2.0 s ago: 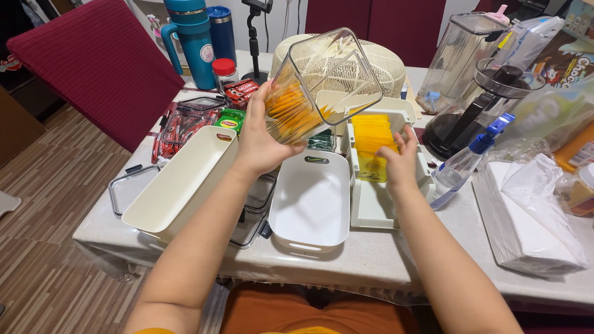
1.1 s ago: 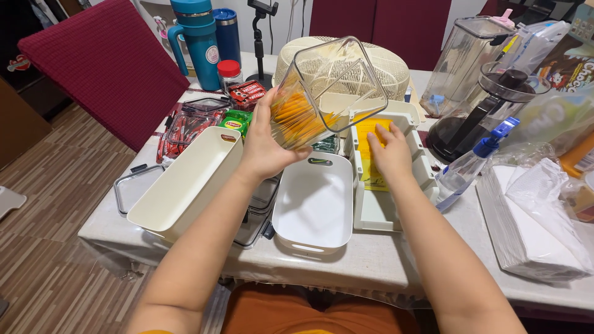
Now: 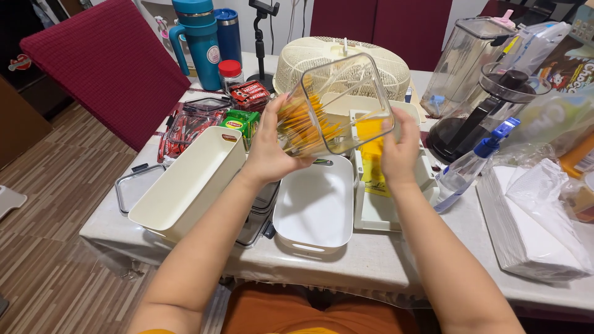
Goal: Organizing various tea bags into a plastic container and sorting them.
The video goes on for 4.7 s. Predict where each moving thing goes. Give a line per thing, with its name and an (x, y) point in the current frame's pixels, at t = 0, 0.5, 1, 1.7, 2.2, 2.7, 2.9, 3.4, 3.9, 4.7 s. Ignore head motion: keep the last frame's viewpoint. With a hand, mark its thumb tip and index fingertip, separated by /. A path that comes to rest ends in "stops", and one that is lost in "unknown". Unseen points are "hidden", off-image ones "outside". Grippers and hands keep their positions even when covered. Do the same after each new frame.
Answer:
clear plastic container: (332, 106) (338, 137) (280, 144) (306, 157) (310, 152) (294, 161) (292, 162) (306, 153) (311, 153) (302, 153)
bunch of yellow tea bags: (303, 122) (309, 137) (262, 107) (304, 128) (308, 124) (288, 136) (285, 138) (297, 136) (306, 192) (295, 212)
small stack of yellow tea bags: hidden hidden hidden hidden hidden hidden hidden hidden (326, 139) (310, 125)
left hand: (313, 158)/(286, 94) (305, 159)/(299, 101) (263, 155)/(310, 154) (294, 185)/(339, 186) (284, 185)/(245, 113) (286, 166)/(278, 129) (287, 167)/(275, 122) (302, 171)/(269, 103) (305, 171)/(276, 100) (291, 159)/(265, 87)
right hand: (387, 123)/(392, 112) (371, 147)/(371, 135) (330, 218)/(345, 187) (302, 209)/(349, 145) (303, 205)/(346, 140) (300, 211)/(332, 140) (387, 134)/(386, 110) (423, 124)/(412, 77) (385, 118)/(349, 83) (415, 109)/(401, 89)

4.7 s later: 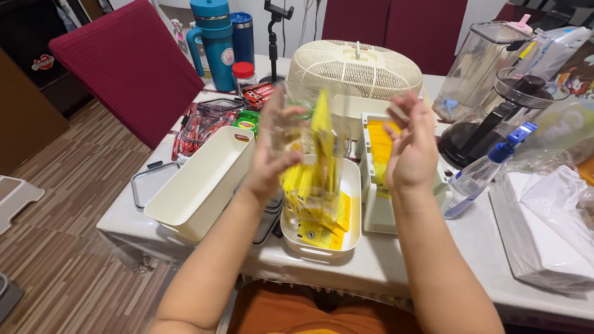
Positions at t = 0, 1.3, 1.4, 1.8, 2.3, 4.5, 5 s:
clear plastic container: (314, 153) (281, 120) (284, 121) (268, 106) (188, 88) hidden hidden
small stack of yellow tea bags: (323, 125) (256, 86) (262, 89) (269, 129) (311, 175) (342, 222) (342, 222)
left hand: (304, 158)/(278, 88) (219, 103)/(247, 76) (225, 105)/(251, 74) (209, 97)/(227, 66) (125, 101)/(138, 94) (295, 165)/(292, 143) (279, 135)/(283, 127)
right hand: (429, 111)/(414, 91) (311, 122)/(301, 102) (305, 123)/(295, 95) (312, 141)/(287, 130) (332, 177)/(324, 166) unknown

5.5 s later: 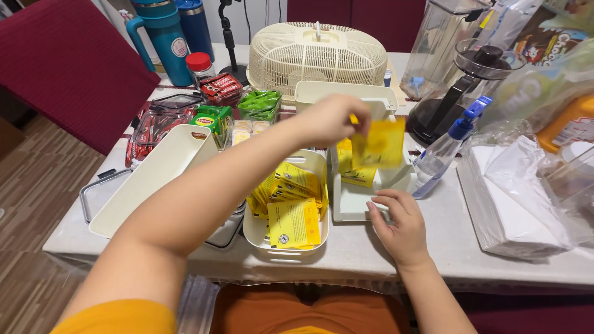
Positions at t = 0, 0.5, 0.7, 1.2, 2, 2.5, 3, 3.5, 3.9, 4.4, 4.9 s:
yellow tea bag: (379, 143) (364, 173) (364, 173) (364, 173) hidden hidden hidden hidden hidden hidden hidden
yellow tea bag: hidden hidden (306, 183) (304, 147) (368, 173) (363, 170) (358, 167) (358, 167) (358, 167) hidden hidden
yellow tea bag: hidden hidden hidden hidden hidden hidden (302, 180) (300, 170) (363, 122) (369, 167) (362, 172)
left hand: (354, 133)/(363, 130) (320, 154)/(322, 148) (300, 194)/(307, 175) (305, 152)/(295, 152) (358, 157)/(364, 151) (347, 153)/(348, 146) (299, 181)/(298, 166) (288, 154)/(294, 152) (344, 137)/(347, 110) (356, 166)/(368, 145) (350, 160)/(351, 145)
right hand: (370, 207)/(374, 200) (351, 208)/(360, 190) (350, 210)/(361, 191) (351, 210)/(361, 191) (354, 214)/(366, 212) (345, 216)/(351, 208) (342, 206)/(348, 199) (342, 208)/(350, 201) (350, 198)/(359, 185) (343, 205)/(354, 198) (338, 210)/(359, 193)

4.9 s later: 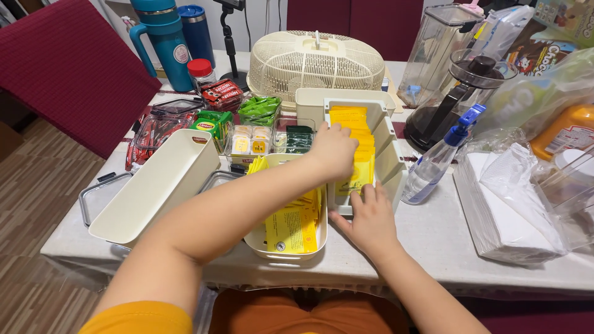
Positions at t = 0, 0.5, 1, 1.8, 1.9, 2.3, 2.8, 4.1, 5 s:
yellow tea bag: hidden (302, 189) (302, 188) (326, 118) (349, 124) (357, 174) (352, 178) hidden hidden
yellow tea bag: hidden hidden hidden hidden hidden hidden (295, 188) (359, 172) (361, 165)
left hand: (344, 164)/(345, 150) (298, 201)/(303, 178) (294, 204)/(302, 179) (316, 123)/(313, 107) (335, 127)/(340, 93) (345, 164)/(355, 158) (304, 178)/(298, 168) (344, 167)/(354, 160) (353, 153)/(356, 145)
right hand: (333, 214)/(353, 197) (333, 215)/(353, 200) (332, 216)/(354, 199) (332, 215)/(354, 199) (332, 215)/(354, 199) (332, 216)/(353, 203) (331, 216)/(352, 202) (331, 217)/(352, 194) (346, 197)/(351, 194)

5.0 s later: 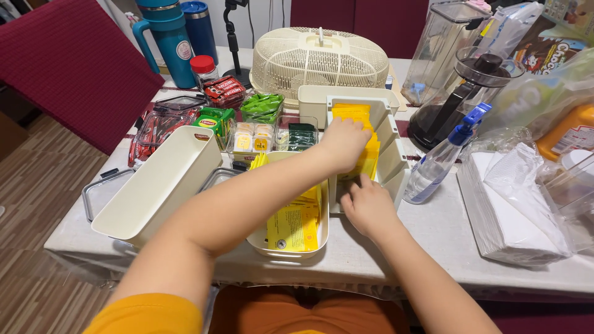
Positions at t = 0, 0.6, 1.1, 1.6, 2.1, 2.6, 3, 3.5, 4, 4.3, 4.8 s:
yellow tea bag: hidden (317, 185) (312, 169) (300, 194) (296, 185) (360, 158) (357, 161) (354, 171) (354, 171) (354, 171) hidden
yellow tea bag: hidden hidden hidden hidden hidden hidden hidden (302, 188) (298, 184) (317, 102) (363, 168)
left hand: (354, 151)/(357, 142) (319, 186)/(320, 177) (295, 187)/(305, 170) (297, 195)/(298, 179) (296, 173)/(299, 162) (357, 144)/(362, 139) (350, 146)/(351, 134) (296, 205)/(300, 174) (300, 177)/(301, 171) (306, 103)/(304, 99) (351, 158)/(358, 151)
right hand: (346, 195)/(352, 192) (339, 187)/(351, 178) (339, 187)/(351, 179) (339, 187)/(350, 180) (340, 187)/(352, 179) (347, 189)/(363, 183) (344, 189)/(358, 182) (341, 183)/(360, 182) (341, 185)/(360, 182) (341, 187)/(360, 181) (347, 192)/(359, 194)

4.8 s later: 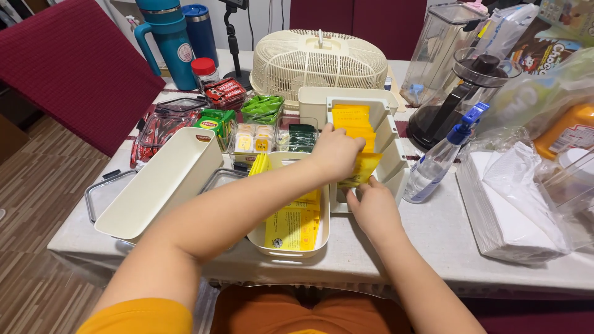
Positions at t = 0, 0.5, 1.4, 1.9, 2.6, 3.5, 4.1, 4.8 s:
yellow tea bag: hidden hidden (304, 189) (305, 191) (305, 193) (306, 196) (304, 141) (366, 173)
left hand: (351, 158)/(357, 151) (348, 165)/(346, 160) (296, 198)/(295, 182) (302, 202)/(296, 194) (301, 212)/(299, 185) (310, 211)/(296, 191) (298, 153)/(296, 143) (352, 164)/(356, 156)
right hand: (346, 192)/(358, 193) (346, 192)/(357, 176) (343, 185)/(356, 184) (344, 184)/(356, 184) (345, 183)/(356, 184) (345, 184)/(356, 184) (345, 187)/(358, 182) (349, 190)/(366, 184)

